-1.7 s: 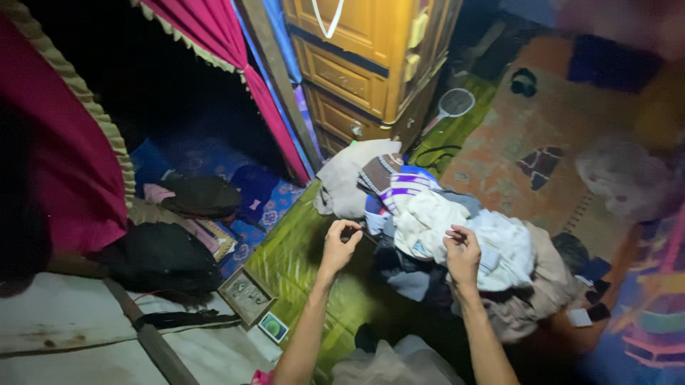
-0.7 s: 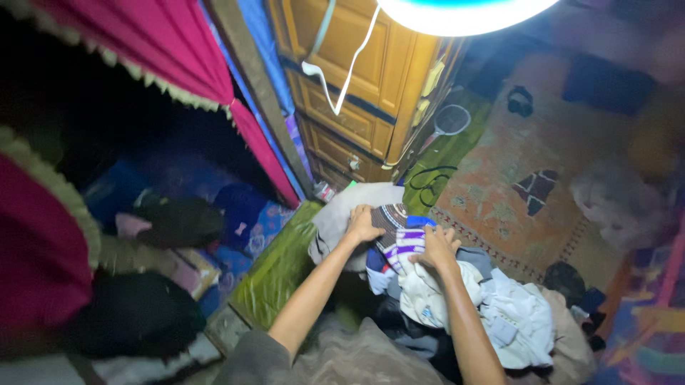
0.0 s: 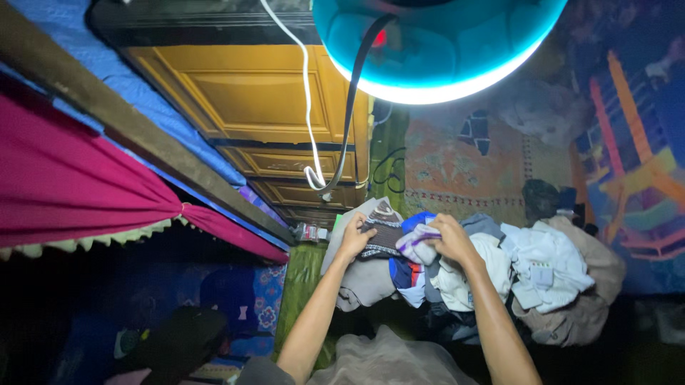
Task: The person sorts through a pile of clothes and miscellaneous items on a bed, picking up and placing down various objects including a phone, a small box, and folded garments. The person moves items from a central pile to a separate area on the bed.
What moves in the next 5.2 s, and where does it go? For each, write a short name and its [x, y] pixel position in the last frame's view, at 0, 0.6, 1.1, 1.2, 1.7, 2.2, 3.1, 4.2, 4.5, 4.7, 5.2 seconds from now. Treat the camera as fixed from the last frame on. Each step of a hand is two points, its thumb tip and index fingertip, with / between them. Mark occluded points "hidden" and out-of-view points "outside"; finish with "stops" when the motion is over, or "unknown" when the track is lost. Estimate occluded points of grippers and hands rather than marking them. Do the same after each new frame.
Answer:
brown patterned knit cap: [382, 235] [383, 224] [505, 277] [541, 297] [643, 317] outside outside [569, 215] [555, 213] [557, 214] [568, 215]
white and purple striped knit cap: [418, 243] [450, 242] [573, 345] [607, 382] outside outside outside [599, 237] [572, 216] [566, 214] hidden
left hand: [376, 231]/[368, 222] [375, 234]/[368, 214] [496, 294]/[485, 267] [534, 314]/[522, 285] [635, 335]/[624, 303] outside/[678, 262] outside [568, 224]/[560, 211] [552, 222]/[545, 209] [552, 222]/[547, 210] [556, 225]/[555, 213]
right hand: [426, 243]/[425, 229] [460, 249]/[462, 238] [584, 366]/[590, 348] outside/[622, 384] outside outside outside [599, 233]/[603, 230] [578, 217]/[578, 217] [574, 217]/[571, 218] [572, 222]/[578, 218]

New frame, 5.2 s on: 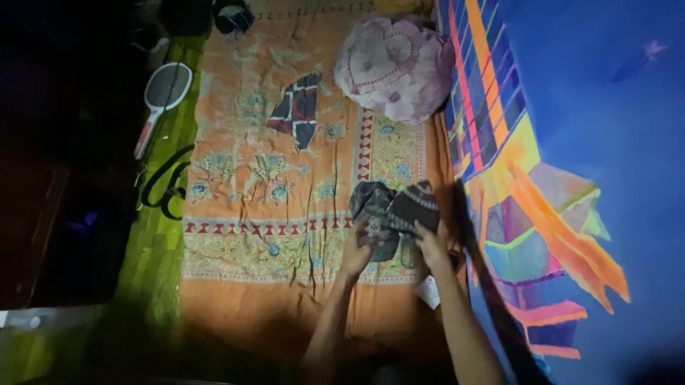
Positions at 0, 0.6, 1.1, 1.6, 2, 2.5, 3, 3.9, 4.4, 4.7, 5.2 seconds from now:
brown patterned knit cap: [413, 209] [406, 181] stops
left hand: [372, 241]/[371, 217] [366, 259]/[366, 237] outside/[392, 330] unknown
right hand: [415, 223]/[429, 212] [418, 235]/[420, 233] [431, 347]/[436, 338] outside outside unknown

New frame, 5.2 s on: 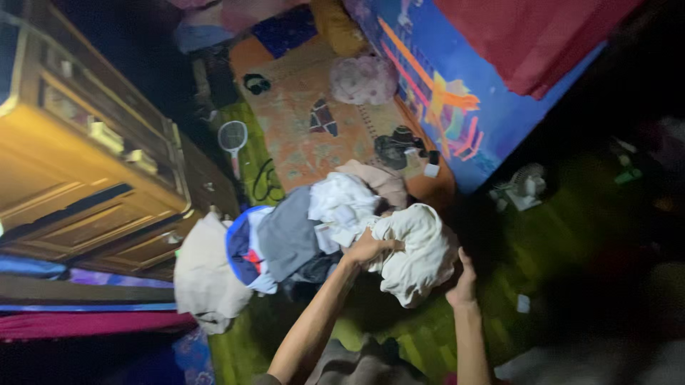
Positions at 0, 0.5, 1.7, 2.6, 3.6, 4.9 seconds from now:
cream white garment: [415, 252] [471, 230] [514, 128] [414, 147] [383, 170] [375, 168]
left hand: [402, 246]/[402, 231] [467, 220]/[464, 203] [498, 128]/[479, 116] [404, 155]/[391, 151] [385, 175]/[373, 176] [410, 195]/[402, 190]
right hand: [459, 252]/[448, 246] [513, 239]/[485, 226] [524, 131]/[519, 123] [414, 148]/[417, 129] [389, 176]/[387, 158] [444, 169]/[446, 158]

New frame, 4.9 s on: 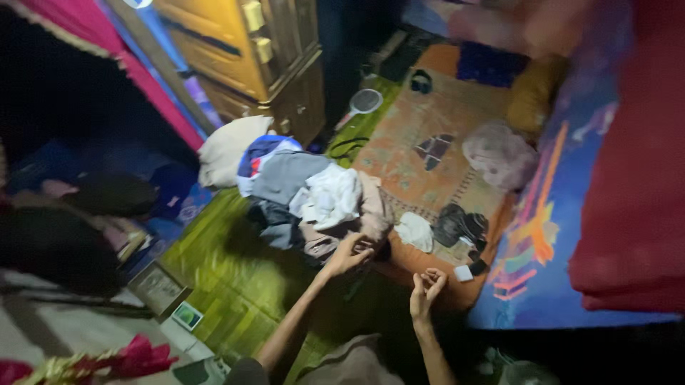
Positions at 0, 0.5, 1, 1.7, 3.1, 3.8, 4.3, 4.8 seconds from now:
small white box: hidden [329, 200] [329, 200] [329, 193] [346, 199] hidden hidden hidden
left hand: [371, 253]/[371, 244] [293, 231]/[291, 223] [247, 184]/[247, 176] [313, 212]/[312, 191] [324, 206]/[322, 197] [320, 195]/[327, 189] [335, 185]/[338, 186] [330, 183]/[334, 174]
right hand: [417, 272]/[430, 268] [362, 248]/[373, 241] [332, 206]/[344, 196] [316, 189]/[337, 184] [339, 200]/[354, 190] [329, 194]/[352, 192] [347, 180]/[353, 181] [366, 186]/[375, 195]

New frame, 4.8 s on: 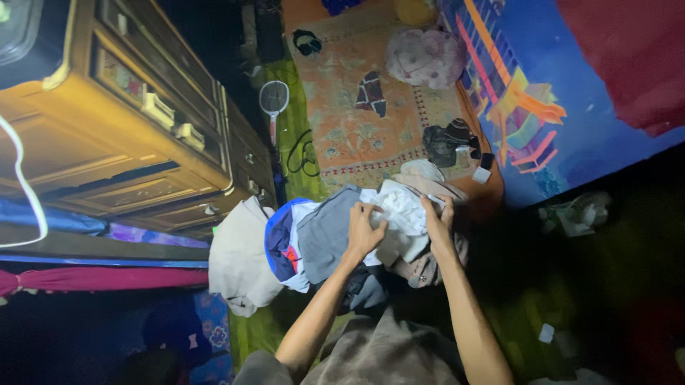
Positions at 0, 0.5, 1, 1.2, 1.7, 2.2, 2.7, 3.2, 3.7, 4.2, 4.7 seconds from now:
small white box: hidden [492, 219] [591, 252] [576, 245] [565, 182] [527, 173] [510, 177] [521, 173] stops
left hand: [383, 222]/[379, 211] [478, 223]/[473, 213] [550, 242]/[543, 236] [549, 234]/[544, 229] [540, 181]/[540, 175] [513, 168]/[511, 170] [489, 173]/[489, 175] [512, 168]/[513, 170] [579, 154]/[578, 156] [520, 189]/[518, 189] [433, 215]/[427, 211]
right hand: [423, 196]/[432, 195] [486, 221]/[487, 212] [566, 253]/[560, 247] [548, 252]/[552, 235] [553, 195]/[553, 181] [515, 175]/[522, 174] [497, 182]/[505, 178] [503, 183]/[507, 181] [566, 166]/[559, 162] [553, 202]/[551, 198] [495, 211]/[490, 207]

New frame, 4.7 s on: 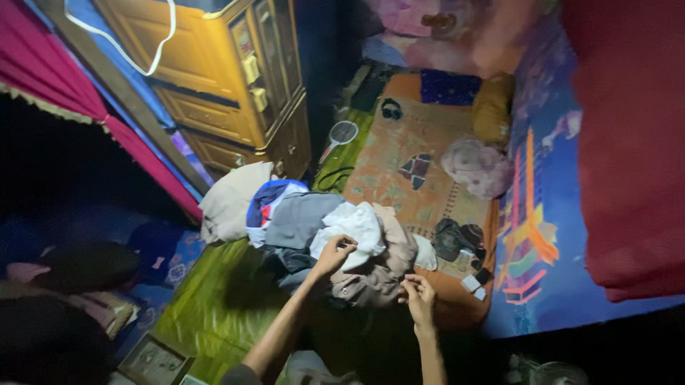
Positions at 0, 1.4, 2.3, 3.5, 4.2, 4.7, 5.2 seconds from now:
white charger plug: hidden [344, 272] [429, 297] [348, 303] [365, 291] [479, 294] [538, 350]
flat white printed packet: hidden hidden [334, 248] [300, 268] [318, 258] [447, 250] [513, 269]
left hand: [355, 248]/[355, 244] [349, 247]/[351, 243] [392, 245]/[393, 239] [305, 277]/[286, 270] [320, 268]/[312, 264] [442, 254]/[435, 255] [506, 272]/[502, 273]
right hand: [405, 281]/[405, 277] [343, 264]/[371, 248] [432, 300]/[451, 277] [346, 303]/[346, 281] [361, 286]/[365, 264] [475, 294]/[490, 280] [541, 344]/[555, 342]

